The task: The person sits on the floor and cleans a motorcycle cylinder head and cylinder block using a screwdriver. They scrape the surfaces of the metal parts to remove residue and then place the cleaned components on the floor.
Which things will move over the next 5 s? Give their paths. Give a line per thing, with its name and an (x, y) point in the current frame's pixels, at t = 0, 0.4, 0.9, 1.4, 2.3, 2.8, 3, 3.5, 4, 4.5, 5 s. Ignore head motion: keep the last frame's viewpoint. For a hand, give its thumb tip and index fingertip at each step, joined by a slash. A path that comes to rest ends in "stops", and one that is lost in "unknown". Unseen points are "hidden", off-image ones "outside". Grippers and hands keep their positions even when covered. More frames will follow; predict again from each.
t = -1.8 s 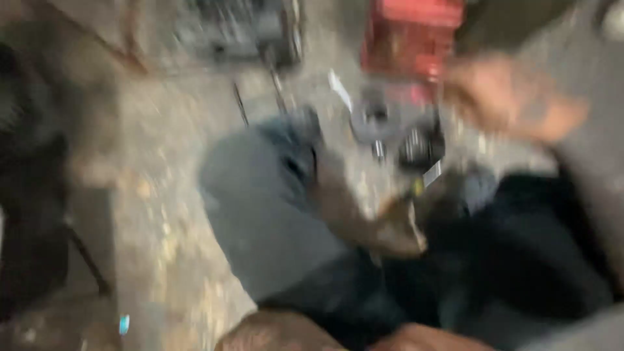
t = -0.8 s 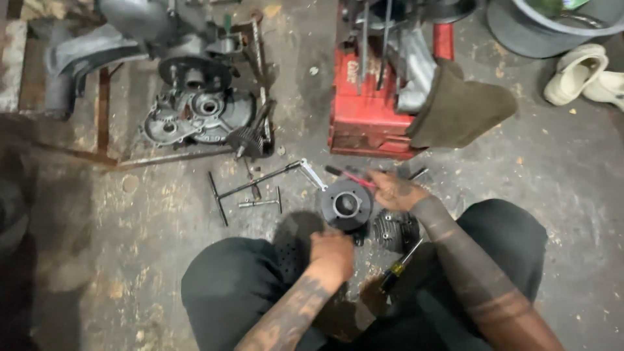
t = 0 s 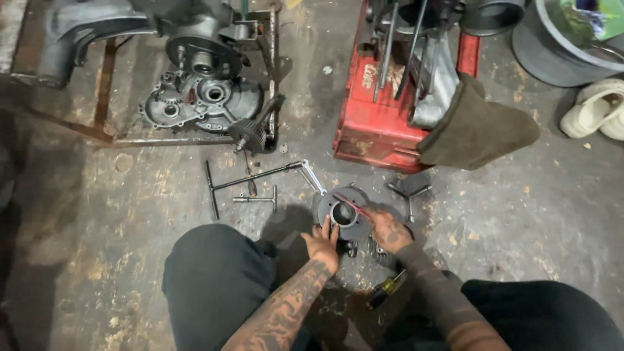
red-handled wire brush: (355, 208) (342, 213) (357, 211) (357, 220) (366, 231) (377, 231) (369, 241) (378, 240) (376, 239) (379, 236) (389, 230)
left hand: (324, 249)/(336, 225) (338, 234)/(337, 222) (337, 248)/(335, 232) (335, 266)/(340, 239) (336, 262)/(337, 242) (338, 250)/(333, 235) (340, 247)/(336, 241) (338, 272)/(334, 248) (334, 269)/(333, 246) (337, 265)/(336, 244) (338, 265)/(337, 244)
right hand: (378, 226)/(364, 208) (360, 221)/(351, 214) (377, 224)/(366, 214) (377, 234)/(368, 223) (380, 237)/(383, 233) (393, 236)/(393, 231) (389, 245)/(389, 241) (392, 245)/(398, 242) (388, 245)/(396, 242) (393, 237)/(399, 235) (397, 234)/(401, 234)

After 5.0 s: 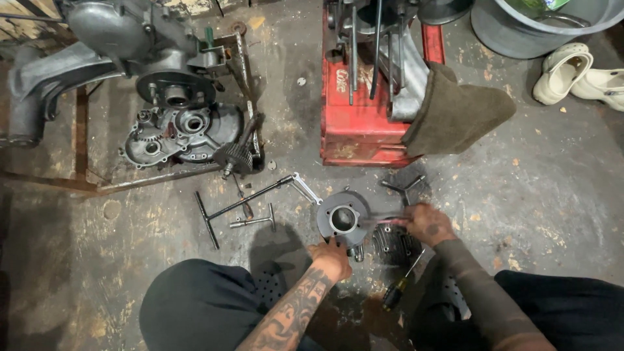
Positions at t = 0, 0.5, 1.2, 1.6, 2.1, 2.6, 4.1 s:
red-handled wire brush: (389, 220) (378, 229) (379, 224) (373, 227) (351, 221) (369, 208) (374, 231)
left hand: (346, 265)/(342, 246) (345, 265)/(342, 245) (343, 265)/(341, 252) (340, 269)/(343, 253) (340, 258)/(342, 246) (345, 257)/(341, 237) (352, 251)/(340, 234)
right hand: (397, 223)/(401, 222) (395, 228)/(397, 227) (393, 225)/(394, 220) (390, 223)/(392, 217) (364, 221)/(366, 219) (383, 215)/(386, 212) (388, 230)/(388, 230)

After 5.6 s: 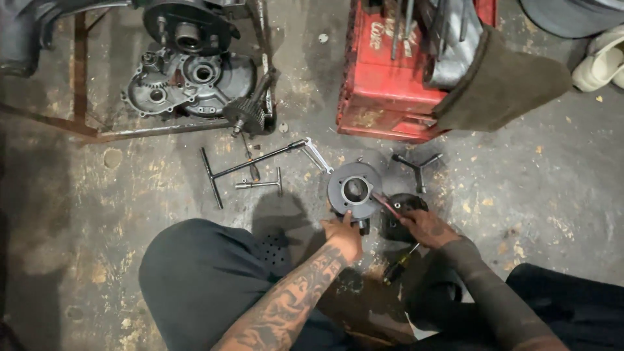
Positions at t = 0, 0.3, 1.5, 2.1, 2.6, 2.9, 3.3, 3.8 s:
red-handled wire brush: (392, 209) (390, 208) (379, 183) (387, 229) (373, 216) (366, 200) (366, 206) (381, 188)
left hand: (358, 230)/(356, 217) (346, 239)/(352, 228) (348, 250)/(352, 227) (362, 228)/(346, 213) (362, 224)/(348, 213) (350, 252)/(350, 223) stops
right hand: (399, 217)/(402, 216) (402, 216)/(402, 219) (391, 192)/(397, 191) (401, 233)/(398, 226) (387, 219)/(389, 221) (378, 207)/(385, 197) (383, 212)/(380, 204) (395, 205)/(388, 192)

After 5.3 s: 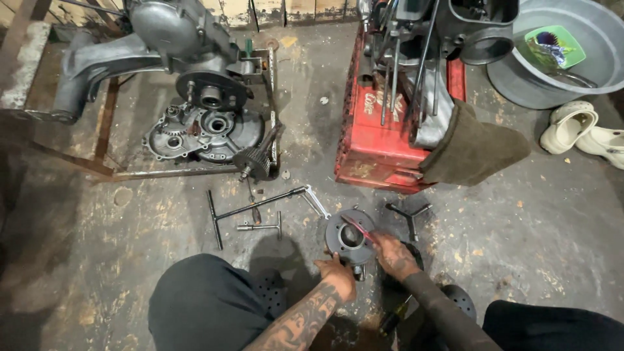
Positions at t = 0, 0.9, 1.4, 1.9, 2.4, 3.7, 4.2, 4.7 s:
red-handled wire brush: (361, 229) (360, 230) (363, 233) (353, 238) (365, 229) (364, 227) (347, 236) (357, 227)
left hand: (345, 293)/(345, 265) (345, 295)/(345, 266) (344, 295)/(344, 267) (344, 297)/(342, 269) (346, 293)/(344, 267) (346, 293)/(342, 267) (347, 295)/(344, 267) (354, 268)/(346, 258)
right hand: (375, 248)/(368, 236) (377, 245)/(374, 231) (378, 245)/(373, 233) (372, 248)/(368, 241) (377, 242)/(373, 234) (381, 248)/(368, 229) (369, 254)/(354, 235) (374, 250)/(359, 232)

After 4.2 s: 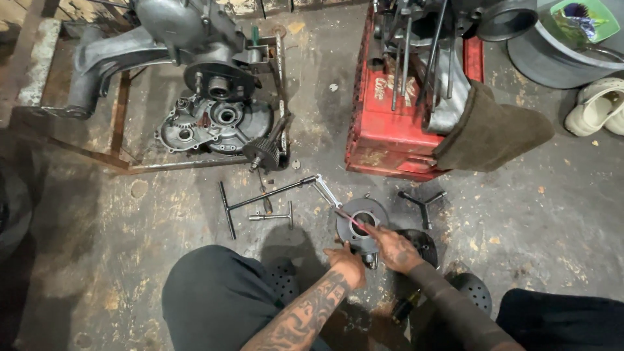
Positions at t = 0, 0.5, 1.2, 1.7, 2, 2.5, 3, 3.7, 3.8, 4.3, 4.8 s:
red-handled wire brush: (357, 223) (366, 214) (401, 242) (394, 216) (384, 214) (374, 228) (384, 249) stops
left hand: (357, 282)/(354, 254) (365, 255)/(356, 246) (358, 253)/(351, 239) (351, 268)/(351, 250) (364, 245)/(352, 235) (363, 259)/(353, 242) (356, 256)/(347, 245) (359, 266)/(355, 252) (357, 264)/(354, 251) (354, 263)/(351, 252) (357, 260)/(357, 246)
right hand: (379, 242)/(364, 223) (384, 237)/(369, 220) (413, 243)/(416, 233) (408, 232)/(405, 231) (395, 228)/(390, 223) (389, 239)/(377, 224) (400, 249)/(393, 245) (409, 249)/(410, 250) (401, 252)/(402, 253) (402, 242)/(416, 251) (401, 245)/(412, 247)

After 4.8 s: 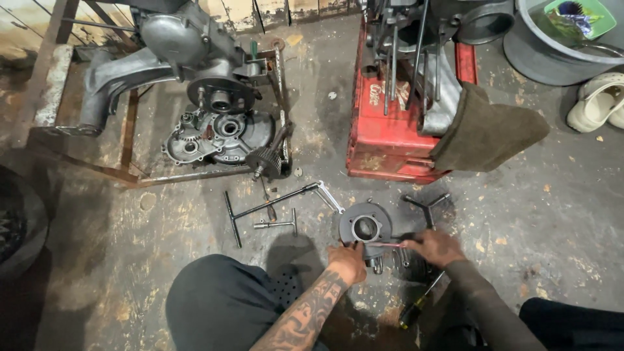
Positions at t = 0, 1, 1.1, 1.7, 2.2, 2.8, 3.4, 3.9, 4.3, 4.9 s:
red-handled wire brush: (390, 245) (398, 242) (386, 244) (396, 238) (386, 244) (393, 241) (387, 241) (392, 242) (385, 249) (405, 240)
left hand: (361, 259)/(361, 245) (360, 265)/(361, 253) (360, 265)/(361, 252) (358, 265)/(360, 253) (357, 263)/(361, 251) (360, 270)/(354, 258) (360, 263)/(357, 254) (361, 269)/(358, 257) stops
right hand: (404, 243)/(416, 245) (409, 237)/(425, 232) (401, 241)/(415, 234) (410, 236)/(423, 232) (402, 242)/(412, 236) (408, 239)/(417, 234) (404, 239)/(410, 237) (407, 241)/(412, 237) (405, 245)/(409, 240) (419, 237)/(427, 234)

